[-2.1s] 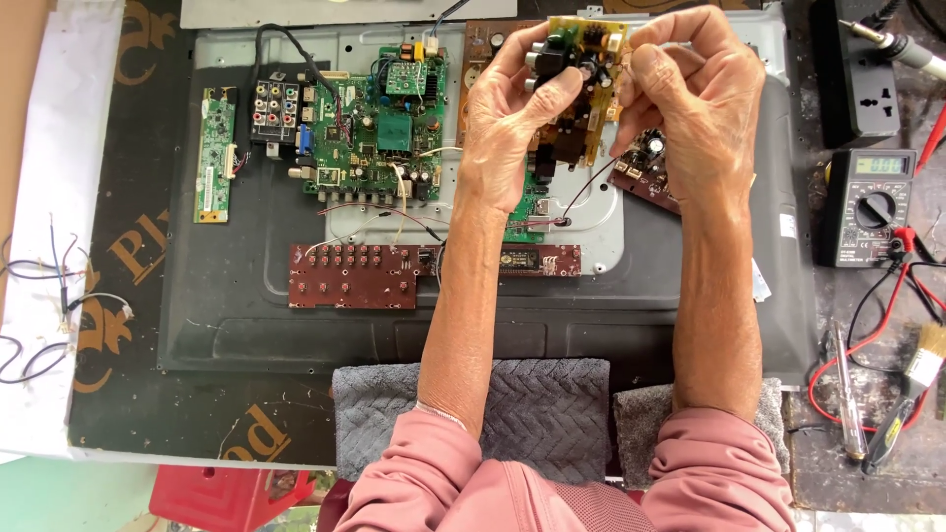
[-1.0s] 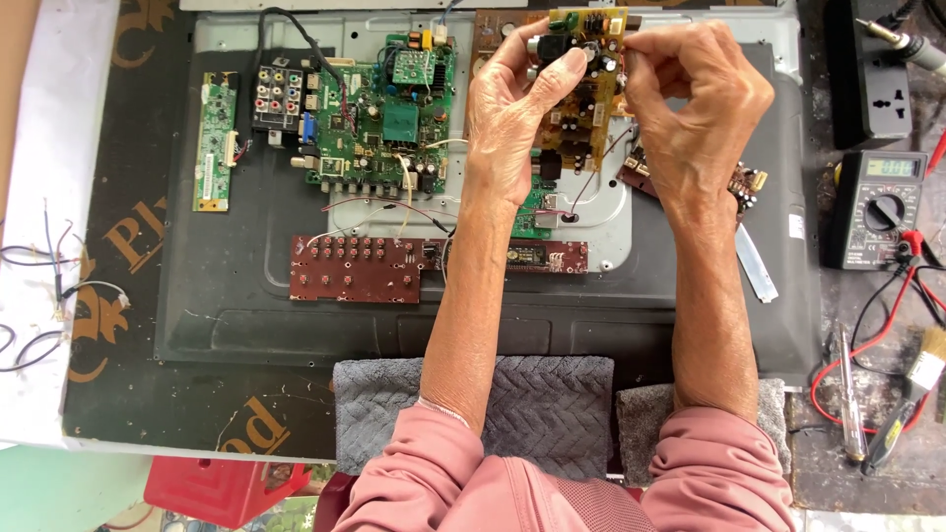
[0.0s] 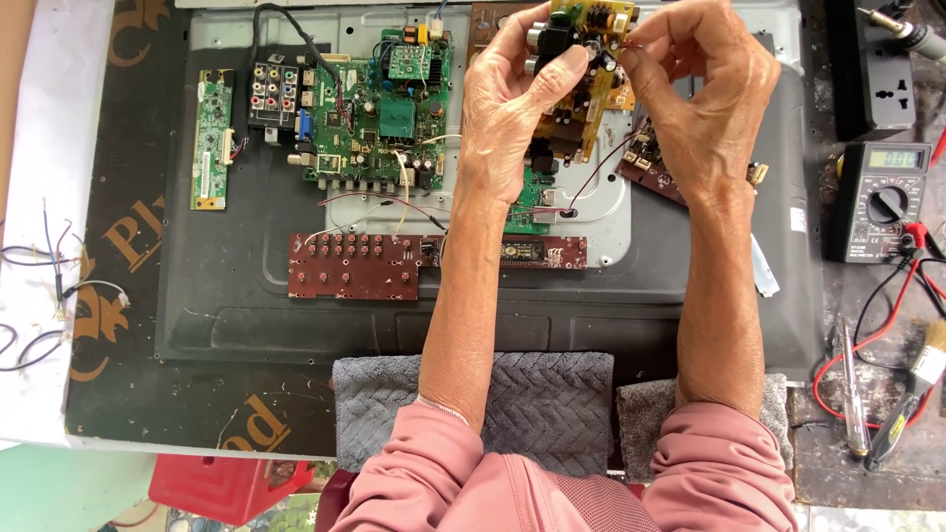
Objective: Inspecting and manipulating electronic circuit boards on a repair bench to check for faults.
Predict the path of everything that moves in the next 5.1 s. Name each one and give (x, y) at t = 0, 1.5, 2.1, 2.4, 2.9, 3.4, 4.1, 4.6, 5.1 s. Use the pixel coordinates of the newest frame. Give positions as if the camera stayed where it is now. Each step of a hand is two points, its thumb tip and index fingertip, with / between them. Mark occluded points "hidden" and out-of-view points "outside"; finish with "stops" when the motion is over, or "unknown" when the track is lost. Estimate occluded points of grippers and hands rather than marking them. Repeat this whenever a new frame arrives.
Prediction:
right hand: (635, 49)/(641, 51) (632, 40)/(632, 52) (627, 34)/(629, 48) (626, 35)/(633, 51) (643, 51)/(643, 64) (624, 84)/(628, 69) (630, 37)/(641, 56) (623, 36)/(628, 45) (627, 56)/(640, 53)

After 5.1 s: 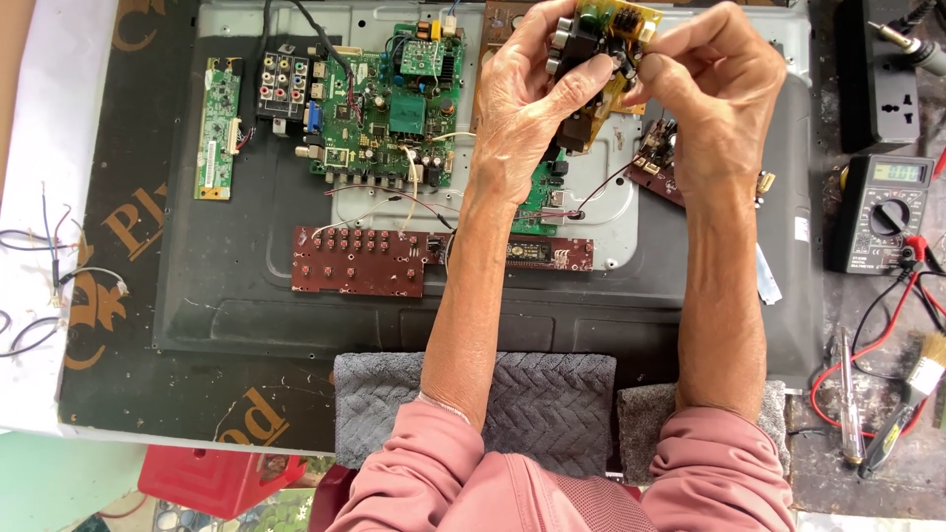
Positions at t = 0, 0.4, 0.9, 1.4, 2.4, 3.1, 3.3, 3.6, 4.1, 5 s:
yellow circuit board with black audio jacks: (599, 71) (614, 61) (609, 62) (605, 77) (719, 63) (704, 91) (705, 89) (709, 88) (709, 86) (695, 85)
dark brown circuit board with capacitors: (664, 170) (664, 170) (664, 170) (664, 170) (664, 170) (664, 170) (664, 170) (664, 170) (708, 181) (704, 185)
left hand: (608, 61)/(596, 4) (634, 82)/(626, 13) (616, 71)/outside (596, 59)/(592, 2) (590, 52)/outside (615, 55)/outside (652, 80)/(644, 4) (723, 126)/(748, 92) (658, 179)/(655, 142) (652, 175)/(648, 160)
right hand: (646, 60)/(659, 58) (659, 59)/(676, 66) (660, 62)/(664, 65) (653, 64)/(664, 71) (802, 67)/outside (786, 73)/(795, 52) (735, 106)/(760, 55) (748, 90)/(762, 59) (751, 91)/(758, 57) (748, 79)/(763, 39)

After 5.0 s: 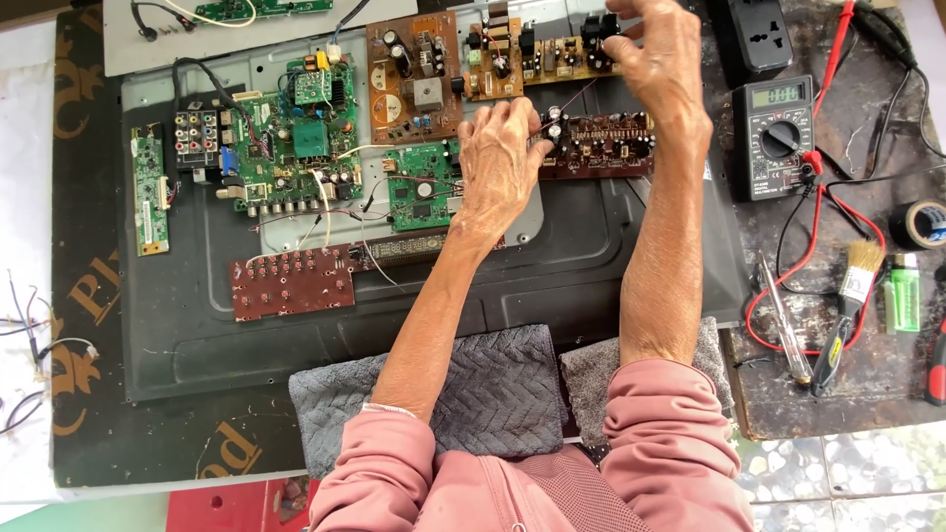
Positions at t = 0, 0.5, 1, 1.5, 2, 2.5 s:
left hand: (545, 146)/(533, 132) (531, 130)/(531, 132) (525, 124)/(527, 127) (521, 121)/(521, 103) (317, 106)/(304, 68) (236, 101)/(243, 73)
right hand: (609, 39)/outside (626, 99)/(653, 94) (641, 90)/(646, 81) (624, 80)/(627, 74) (629, 32)/(628, 26) (576, 69)/(563, 69)

